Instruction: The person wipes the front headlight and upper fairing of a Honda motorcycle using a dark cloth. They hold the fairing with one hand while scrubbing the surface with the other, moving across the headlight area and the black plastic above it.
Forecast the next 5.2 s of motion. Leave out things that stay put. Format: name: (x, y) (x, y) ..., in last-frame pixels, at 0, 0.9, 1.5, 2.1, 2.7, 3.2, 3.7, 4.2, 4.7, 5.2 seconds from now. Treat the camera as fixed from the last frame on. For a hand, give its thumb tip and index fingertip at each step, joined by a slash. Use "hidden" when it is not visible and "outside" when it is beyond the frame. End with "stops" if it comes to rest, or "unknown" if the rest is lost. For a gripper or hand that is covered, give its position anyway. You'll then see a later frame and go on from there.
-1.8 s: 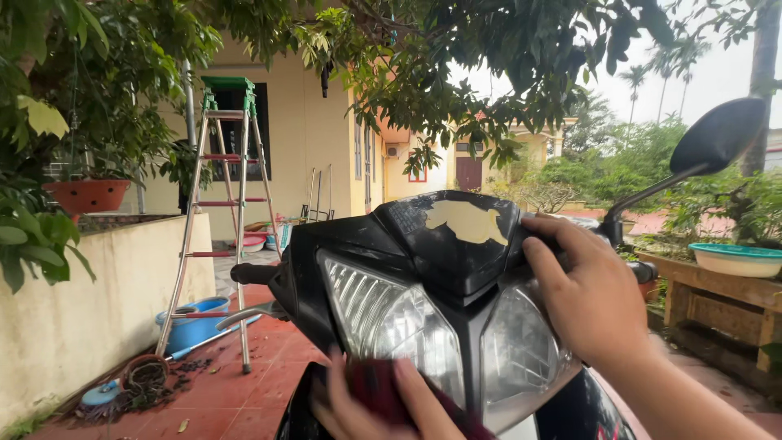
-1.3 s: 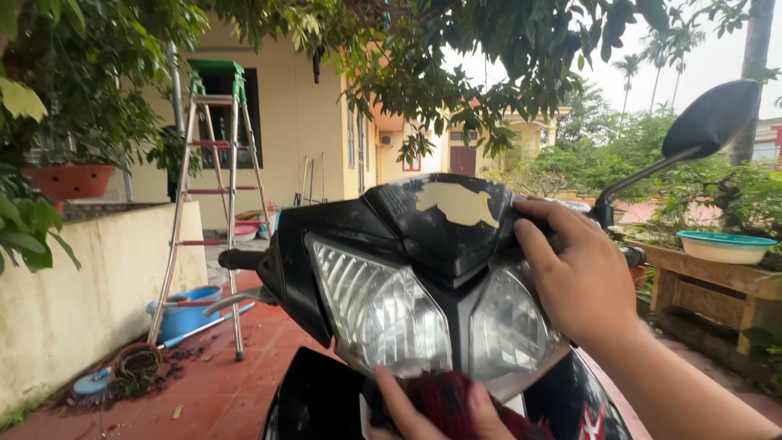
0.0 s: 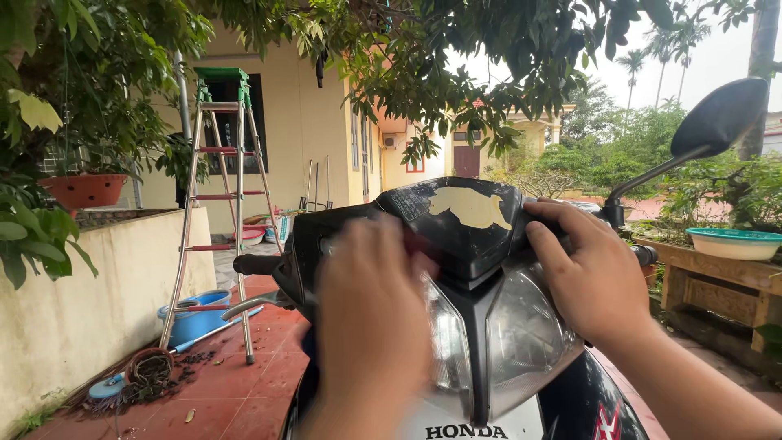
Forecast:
dark red cloth: (417, 248) (453, 289) (433, 317) (505, 333) (463, 321) (476, 301) (510, 259) (528, 243) (543, 242) (547, 256)
left hand: (421, 265)/(396, 234) (444, 309)/(431, 247) (431, 348)/(425, 266) (476, 249)/(473, 206) (426, 265)/(398, 217) (426, 270)/(397, 221) stops
right hand: (539, 232)/(528, 216) (536, 232)/(527, 215) (536, 235)/(526, 215) (595, 277)/(529, 233) (449, 345)/(480, 283) (474, 329)/(490, 268) (514, 264)/(496, 258) (537, 239)/(538, 236) (543, 249)/(556, 219) (538, 266)/(548, 242)

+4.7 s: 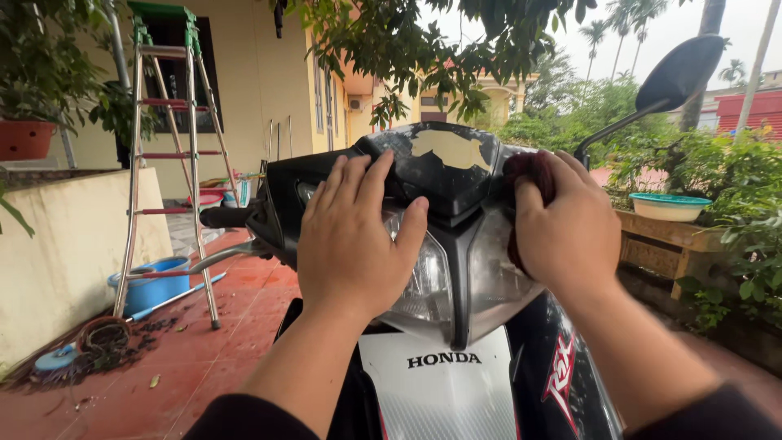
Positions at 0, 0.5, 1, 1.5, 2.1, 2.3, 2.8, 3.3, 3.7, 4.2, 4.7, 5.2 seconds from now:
dark red cloth: (528, 183) (533, 194) (516, 187) (468, 240) (497, 202) (508, 201) (485, 240) (467, 275) (464, 231) (468, 265) (486, 212) (519, 191)
right hand: (529, 188)/(540, 162) (525, 203)/(534, 182) (524, 200)/(521, 181) (486, 256)/(479, 217) (515, 217)/(492, 198) (520, 211)/(505, 194) (489, 261)/(496, 224) (453, 298)/(460, 258) (464, 249)/(473, 221) (463, 279)/(472, 262) (497, 221)/(491, 209) (522, 184)/(532, 183)

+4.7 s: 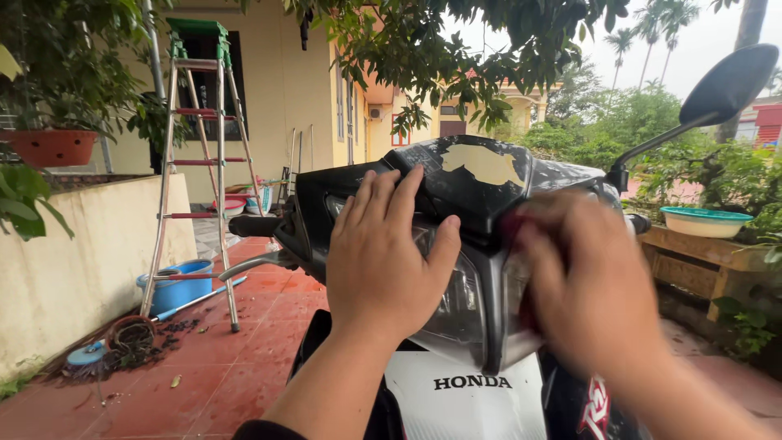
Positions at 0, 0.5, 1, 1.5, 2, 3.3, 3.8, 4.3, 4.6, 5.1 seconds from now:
dark red cloth: (519, 232) (554, 211) (587, 207) (576, 202) (535, 224) (548, 319) (548, 347) (560, 327) (469, 298) (488, 261)
right hand: (532, 242)/(525, 229) (558, 204)/(567, 202) (578, 197)/(597, 209) (564, 198)/(585, 199) (535, 229)/(540, 223) (539, 317)/(555, 294) (543, 342)/(578, 335) (555, 320)/(596, 313) (460, 337)/(450, 299) (489, 293)/(493, 264)

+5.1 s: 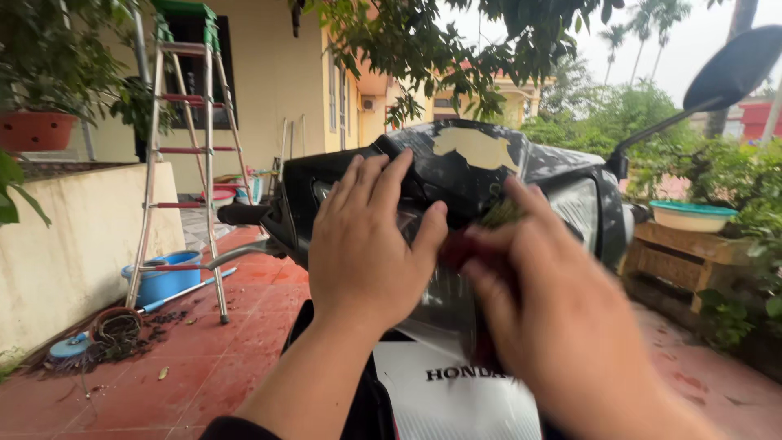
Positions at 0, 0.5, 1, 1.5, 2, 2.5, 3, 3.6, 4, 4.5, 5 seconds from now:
dark red cloth: (479, 247) (512, 215) (553, 185) (562, 159) (557, 162) (555, 163) (535, 211) (516, 231) (504, 244) (522, 209) (533, 192)
right hand: (480, 280)/(484, 251) (506, 234)/(516, 225) (552, 183)/(571, 176) (561, 154)/(585, 154) (556, 161)/(575, 165) (536, 163)/(563, 167) (514, 231)/(548, 178) (498, 270)/(525, 194) (471, 282)/(503, 203) (507, 244)/(521, 175) (520, 219)/(533, 156)

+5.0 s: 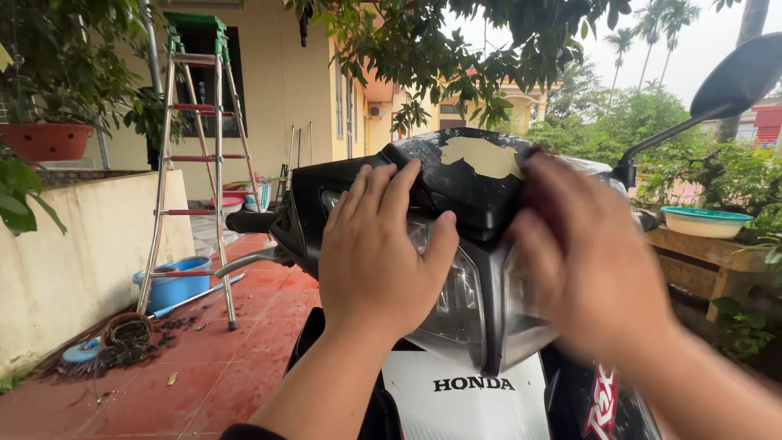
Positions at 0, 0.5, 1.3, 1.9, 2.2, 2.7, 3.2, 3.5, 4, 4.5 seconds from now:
dark red cloth: (538, 202) (561, 191) (506, 231) (565, 177) (515, 242) (522, 212) (541, 207) (511, 253) (564, 327) (596, 313)
right hand: (525, 229)/(537, 166) (547, 190)/(576, 160) (488, 260)/(525, 185) (548, 193)/(564, 174) (497, 281)/(532, 204) (507, 236)/(545, 167) (528, 232)/(559, 170) (472, 304)/(519, 217) (532, 332)/(595, 285) (577, 299)/(618, 293)

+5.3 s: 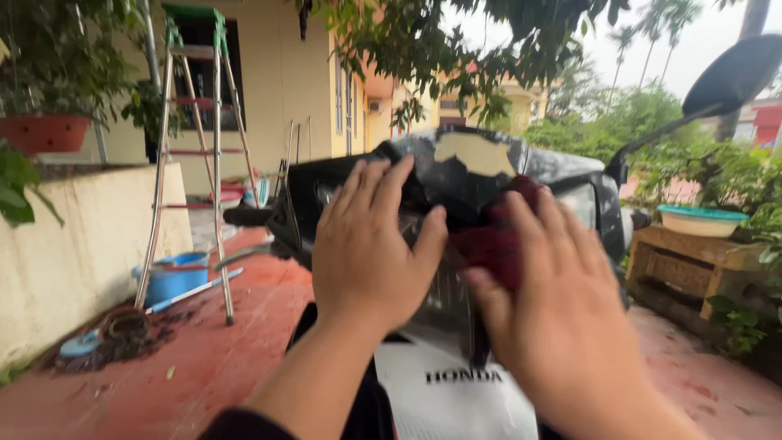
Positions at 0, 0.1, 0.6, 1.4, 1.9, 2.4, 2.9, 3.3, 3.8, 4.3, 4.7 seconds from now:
dark red cloth: (499, 242) (562, 189) (584, 166) (546, 195) (569, 169) (581, 164) (584, 155) (581, 155) (579, 162) (554, 171) (564, 167)
right hand: (474, 284)/(518, 204) (546, 206)/(556, 202) (566, 181)/(588, 190) (535, 220)/(555, 178) (556, 186)/(579, 189) (569, 182)/(589, 191) (573, 173)/(598, 200) (571, 175)/(597, 198) (571, 184)/(588, 196) (545, 194)/(572, 170) (557, 188)/(568, 180)

